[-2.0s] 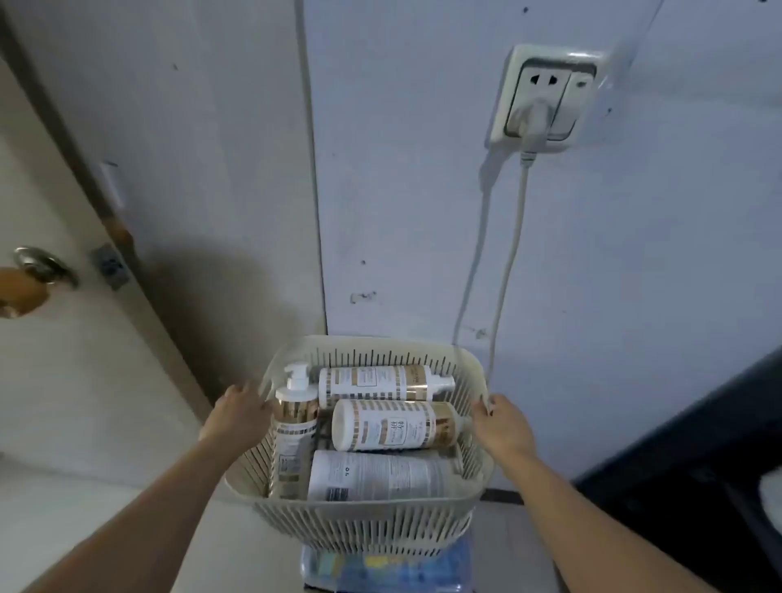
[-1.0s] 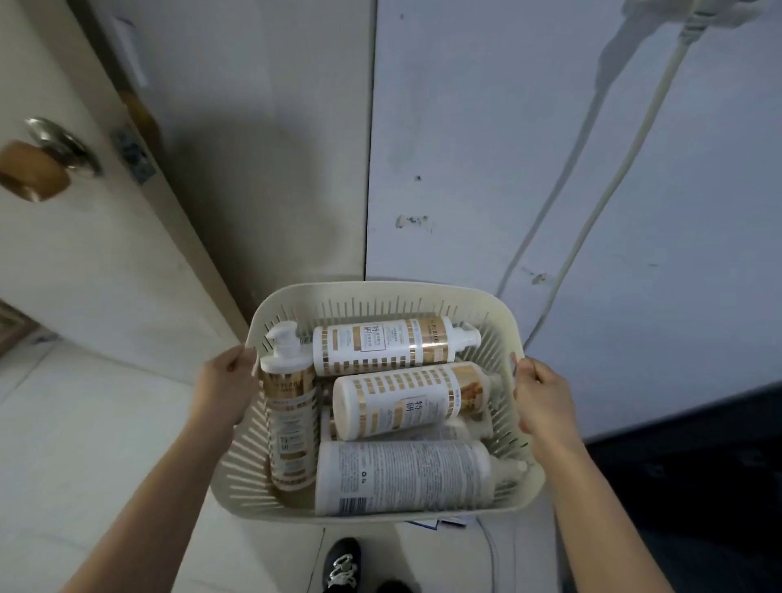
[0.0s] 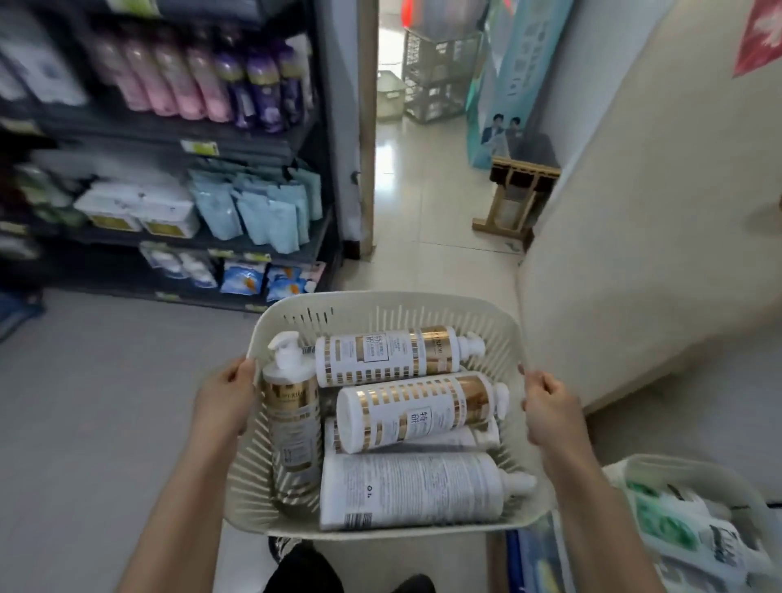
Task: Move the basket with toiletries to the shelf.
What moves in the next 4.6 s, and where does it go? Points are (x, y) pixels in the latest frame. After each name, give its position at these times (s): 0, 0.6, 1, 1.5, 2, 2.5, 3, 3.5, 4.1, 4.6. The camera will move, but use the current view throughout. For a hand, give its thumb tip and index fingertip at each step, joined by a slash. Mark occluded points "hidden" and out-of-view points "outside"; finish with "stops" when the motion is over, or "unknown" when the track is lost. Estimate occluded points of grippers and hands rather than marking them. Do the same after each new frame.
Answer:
cream basket of white-and-gold bottles: (389, 413) (103, 372) outside outside outside outside outside outside outside outside
left hand: (251, 357)/(263, 378) outside outside outside outside outside outside outside outside outside
right hand: (533, 366)/(516, 363) (233, 281)/(227, 300) (99, 225)/(88, 233) outside outside outside outside outside outside outside

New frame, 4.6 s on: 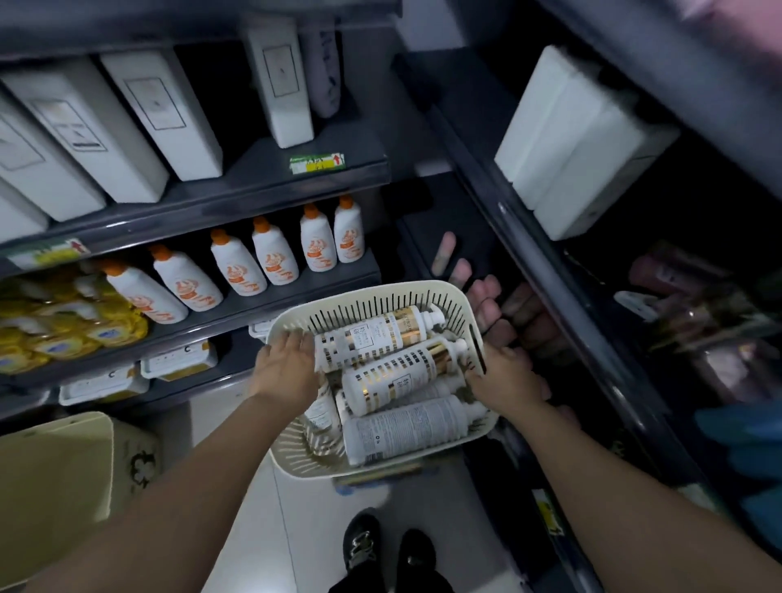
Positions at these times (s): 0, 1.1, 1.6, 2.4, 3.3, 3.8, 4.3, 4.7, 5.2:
cream basket of white-and-gold bottles: (381, 379) (393, 309) stops
left hand: (322, 365)/(308, 325) (645, 562)/(694, 482) unknown
right hand: (469, 370)/(476, 360) outside unknown

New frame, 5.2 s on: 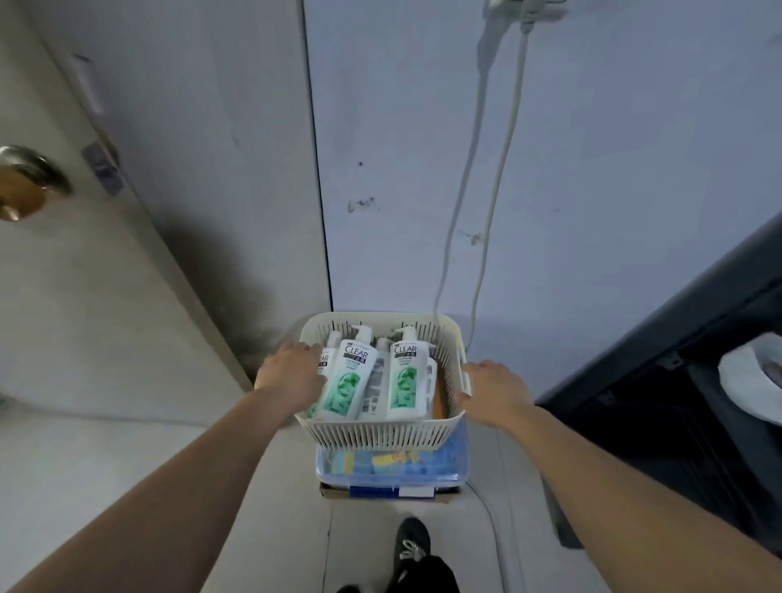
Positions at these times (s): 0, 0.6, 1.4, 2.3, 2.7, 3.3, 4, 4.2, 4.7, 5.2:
cream basket of Clear shampoo bottles: (381, 381) (384, 376) (384, 384) (331, 588) outside hidden hidden hidden hidden hidden
left hand: (323, 370)/(317, 349) (329, 369)/(313, 345) (299, 356)/(312, 351) outside outside unknown
right hand: (455, 390)/(461, 373) (452, 356)/(459, 361) (468, 349)/(458, 351) (352, 430)/(344, 434) outside outside unknown

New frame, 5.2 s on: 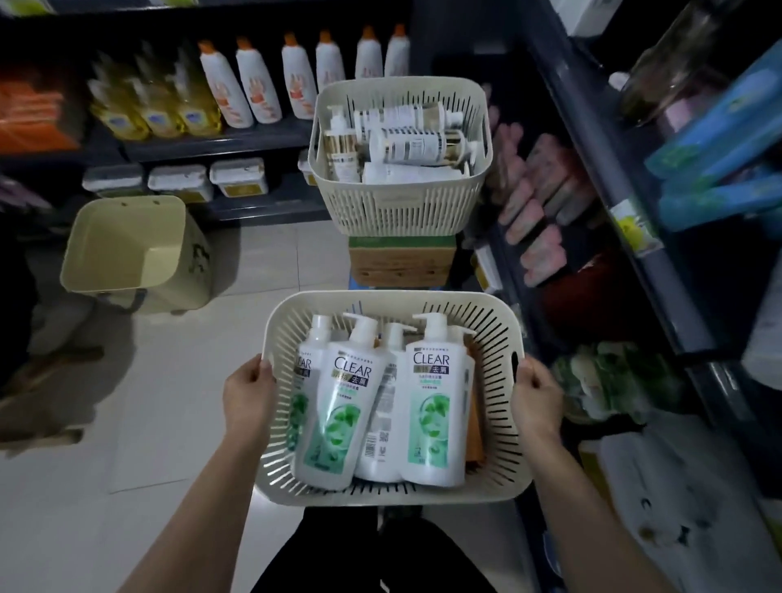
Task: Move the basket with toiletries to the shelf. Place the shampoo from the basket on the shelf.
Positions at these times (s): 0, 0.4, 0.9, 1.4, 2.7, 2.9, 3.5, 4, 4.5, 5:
cream basket of Clear shampoo bottles: (393, 399) (389, 332) (388, 336) (388, 341) (381, 310) stops
left hand: (266, 360)/(280, 380) (296, 297)/(307, 305) (325, 315)/(329, 320) (336, 326)/(338, 327) (345, 235)/(341, 219) (344, 189)/(343, 173) (324, 106)/(342, 90) (360, 101)/(377, 93) (395, 123)/(409, 107) (395, 126)/(404, 132)
right hand: (526, 367)/(512, 357) (490, 312)/(488, 312) (459, 321)/(458, 319) (445, 330)/(446, 328) (435, 234)/(439, 230) (432, 190)/(438, 185) (397, 114)/(417, 122) (414, 116)/(426, 141) (424, 129)/(428, 149) (422, 125)/(427, 141)

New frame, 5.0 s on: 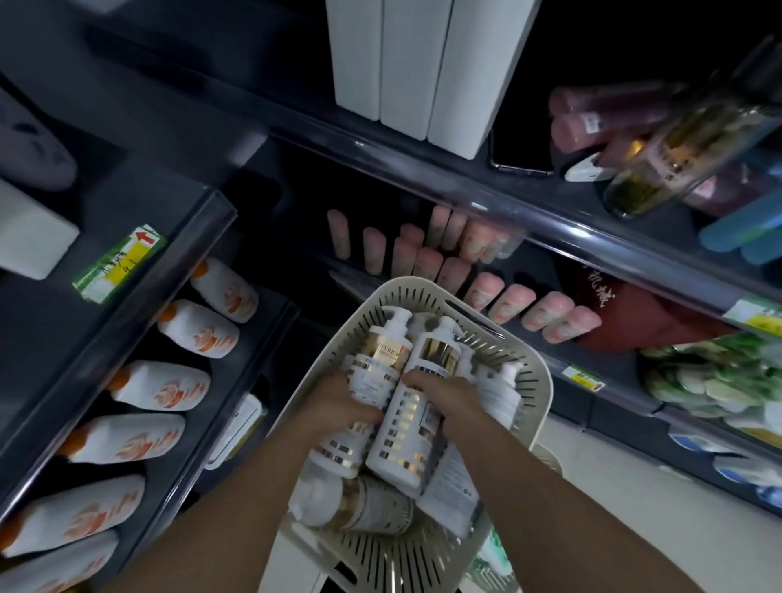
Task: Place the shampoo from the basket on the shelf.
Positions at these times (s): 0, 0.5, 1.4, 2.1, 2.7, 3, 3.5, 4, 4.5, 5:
white-and-gold pump shampoo bottle: (415, 413) (427, 409) outside hidden hidden hidden hidden hidden hidden hidden
left hand: (383, 422)/(380, 400) (379, 382)/(384, 387) unknown

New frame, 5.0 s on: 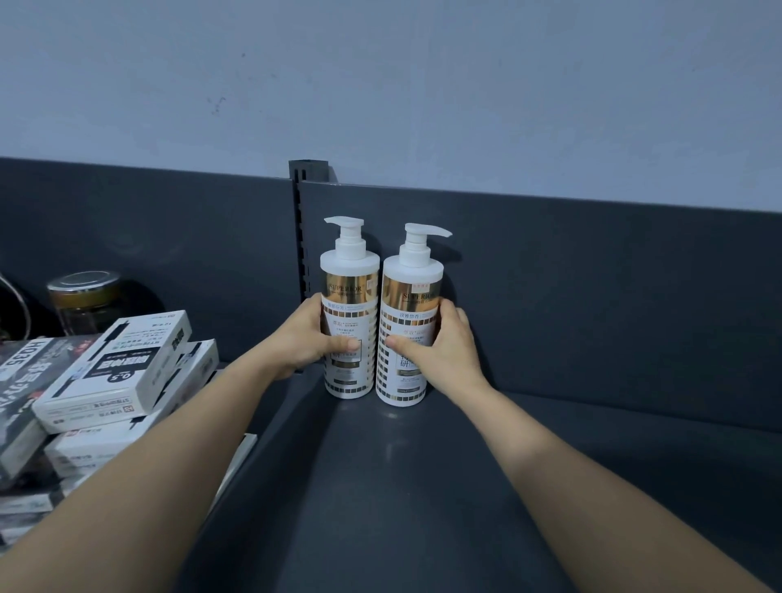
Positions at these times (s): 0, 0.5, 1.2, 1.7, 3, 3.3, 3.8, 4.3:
white-and-gold pump shampoo bottle: (349, 320) (346, 324) (351, 336) (351, 336) hidden hidden hidden hidden
left hand: (360, 345)/(358, 312) (357, 362)/(344, 308) (435, 481)/(419, 436) outside unknown
right hand: (388, 340)/(421, 303) (396, 360)/(438, 312) (593, 544)/(605, 464) outside unknown

